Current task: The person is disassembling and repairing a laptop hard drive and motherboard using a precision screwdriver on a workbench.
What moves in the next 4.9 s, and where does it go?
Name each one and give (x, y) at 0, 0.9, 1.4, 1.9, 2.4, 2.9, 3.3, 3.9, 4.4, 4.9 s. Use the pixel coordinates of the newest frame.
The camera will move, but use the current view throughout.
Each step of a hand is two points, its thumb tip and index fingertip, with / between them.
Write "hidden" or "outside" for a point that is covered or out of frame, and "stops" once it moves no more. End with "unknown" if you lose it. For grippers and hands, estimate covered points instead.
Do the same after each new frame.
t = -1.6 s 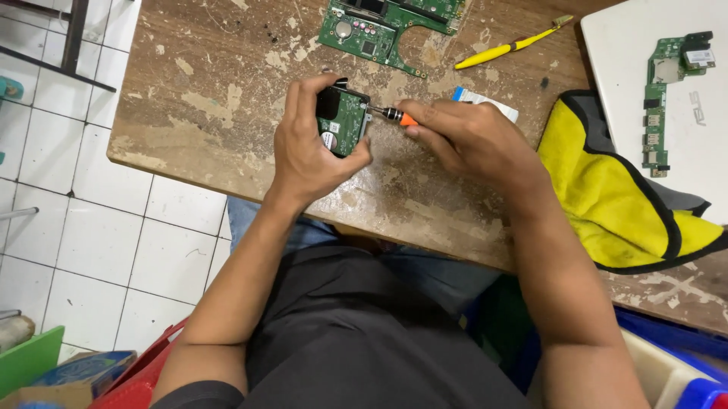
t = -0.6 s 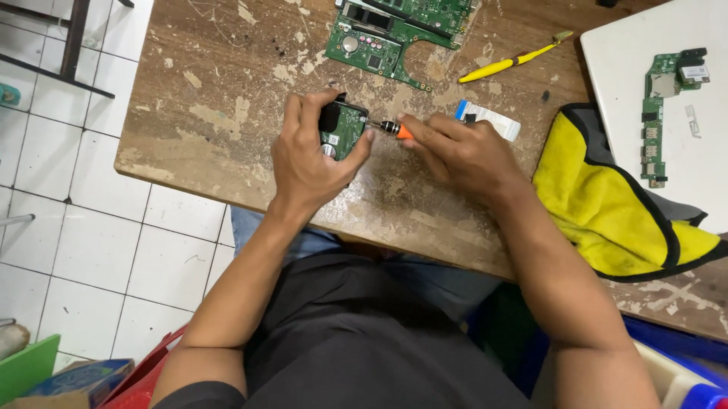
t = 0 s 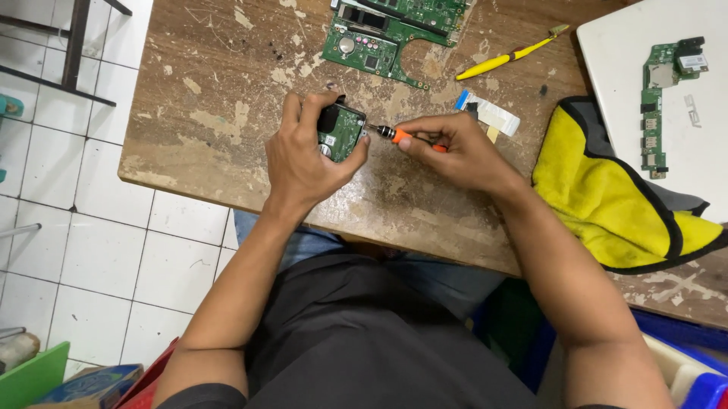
right hand: (402, 146)/(386, 131) (400, 140)/(407, 176) (402, 148)/(392, 139) (394, 153)/(393, 132) (402, 147)/(388, 172) (399, 152)/(379, 130) (402, 151)/(381, 142) (400, 153)/(382, 141) (406, 148)/(399, 137) (402, 149)/(403, 134)

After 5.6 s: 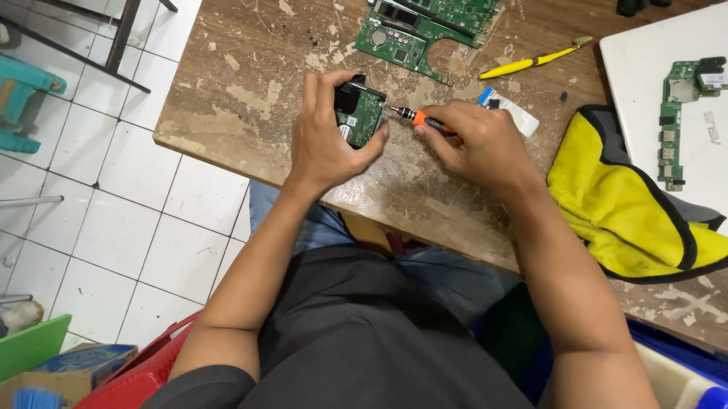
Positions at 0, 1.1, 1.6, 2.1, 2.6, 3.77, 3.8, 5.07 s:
laptop hard drive with green circuit board: (357, 116) (363, 119) (356, 109) (363, 106) stops
orange and black precision screwdriver: (429, 122) (432, 131) (477, 89) (500, 115) (507, 124) (434, 127) stops
left hand: (388, 125)/(350, 80) (382, 140)/(364, 87) (384, 119)/(353, 67) (387, 114)/(362, 61) (385, 108)/(368, 74) (383, 121)/(384, 118) (383, 121)/(384, 118) (390, 123)/(388, 121)
right hand: (418, 132)/(422, 116) (421, 131)/(408, 132) (468, 93)/(475, 79) (506, 119)/(504, 117) (517, 133)/(540, 132) (432, 133)/(441, 130) stops

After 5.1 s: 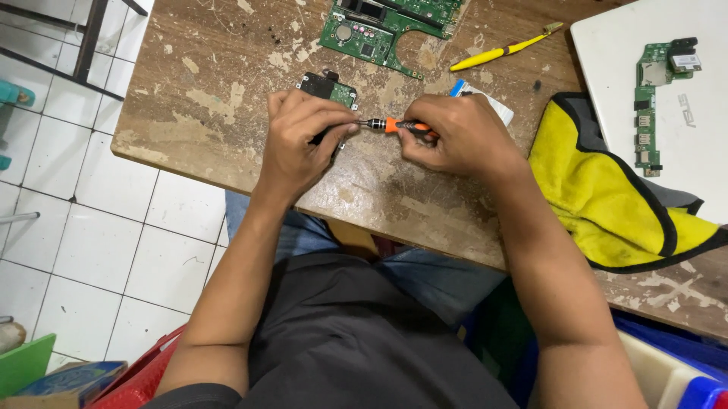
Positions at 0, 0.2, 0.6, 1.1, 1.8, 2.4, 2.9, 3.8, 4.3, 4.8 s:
laptop hard drive with green circuit board: (328, 102) (328, 102) (329, 111) (323, 111) (282, 105) (259, 95) (265, 97) (279, 106) (280, 107) (287, 108)
orange and black precision screwdriver: (404, 126) (400, 125) (402, 122) (405, 117) (407, 113) (402, 116) (391, 133) (371, 141) stops
left hand: (356, 122)/(354, 121) (352, 122)/(351, 120) (358, 115)/(319, 66) (352, 117)/(296, 67) (297, 110)/(251, 57) (277, 93)/(266, 82) (290, 112)/(271, 75) (311, 126)/(286, 83) (313, 127)/(286, 88) (320, 131)/(292, 89)
right hand: (399, 132)/(408, 128) (399, 132)/(404, 122) (406, 128)/(420, 127) (408, 125)/(419, 120) (407, 116)/(414, 111) (397, 123)/(407, 116) (392, 139)/(402, 134) (370, 148)/(378, 136) stops

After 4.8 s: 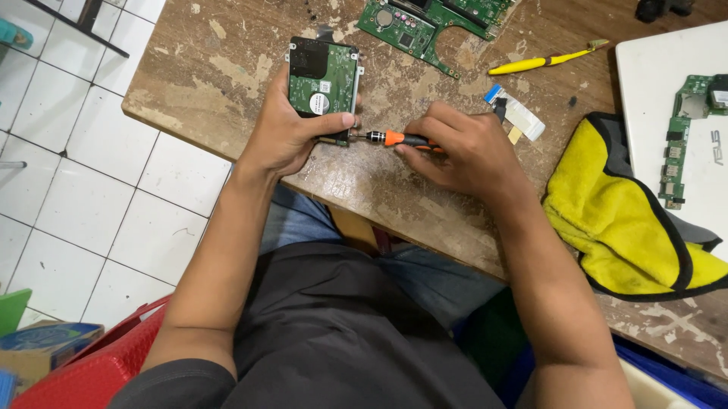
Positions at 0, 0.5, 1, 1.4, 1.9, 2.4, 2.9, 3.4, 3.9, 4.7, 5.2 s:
left hand: (353, 120)/(328, 71) (355, 119)/(328, 70) (355, 119)/(326, 70) (356, 121)/(326, 71) (357, 124)/(328, 74) (356, 122)/(328, 73) (357, 121)/(331, 74) (356, 118)/(330, 69) (358, 121)/(331, 70) (369, 121)/(332, 81) (367, 119)/(336, 77)
right hand: (399, 146)/(412, 135) (398, 149)/(408, 133) (398, 144)/(407, 141) (399, 147)/(420, 150) (403, 142)/(422, 156) (402, 145)/(422, 161) (398, 151)/(412, 153) (390, 161)/(400, 138) (391, 152)/(390, 138) (387, 154)/(374, 147) (385, 152)/(372, 138)

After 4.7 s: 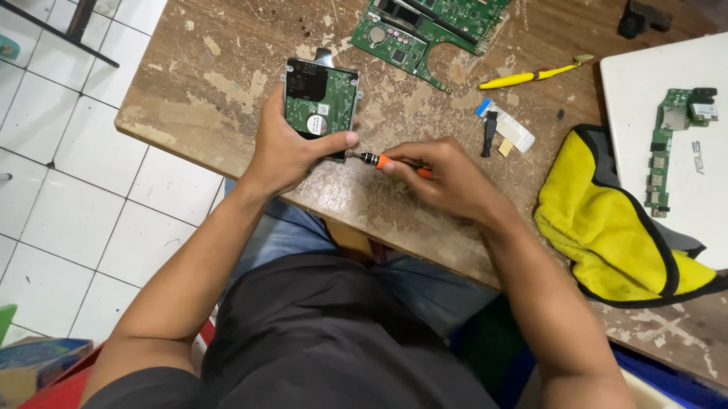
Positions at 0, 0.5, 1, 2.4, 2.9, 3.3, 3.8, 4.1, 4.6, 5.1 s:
laptop hard drive with green circuit board: (320, 109) (321, 107) (346, 118) (415, 136) (415, 136) (415, 136) (415, 136) (415, 135) (418, 135) (423, 129)
orange and black precision screwdriver: (396, 166) (395, 163) (415, 159) (481, 127) (486, 126) (484, 124) (487, 125) (491, 123) stops
left hand: (364, 138)/(328, 99) (363, 136)/(331, 94) (371, 137)/(348, 108) unknown
right hand: (382, 169)/(369, 162) (381, 167)/(368, 154) (404, 166)/(398, 158) (479, 134)/(492, 126) (475, 129)/(501, 130) (475, 128)/(500, 129) (477, 133)/(501, 127) (481, 129)/(503, 125) (486, 119)/(495, 113) (485, 119)/(499, 114)

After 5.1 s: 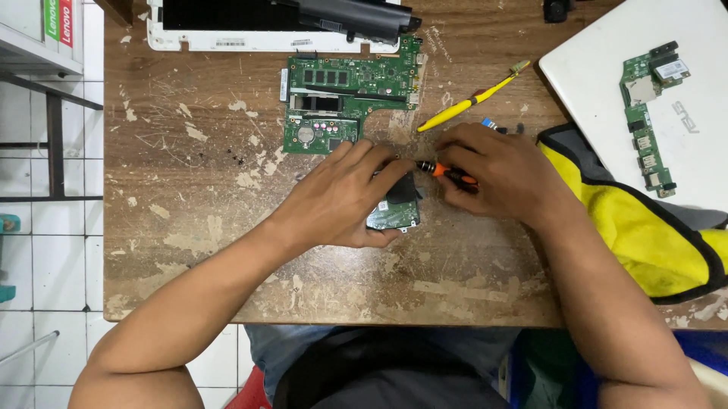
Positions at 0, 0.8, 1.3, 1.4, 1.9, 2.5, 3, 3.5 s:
orange and black precision screwdriver: (446, 173) (455, 163) (450, 175) (447, 179) (445, 177) (460, 153) (468, 153) (468, 153)
left hand: (398, 235)/(407, 167) (397, 237)/(408, 171) (402, 241)/(408, 164) (402, 240)/(410, 163) (401, 240)/(414, 160) (403, 238)/(414, 153) (404, 240)/(413, 166) (409, 229)/(414, 179)
right hand: (440, 176)/(452, 167) (452, 171)/(455, 160) (444, 181)/(446, 170) (443, 185)/(444, 174) (439, 186)/(441, 176) (450, 161)/(456, 151) outside outside

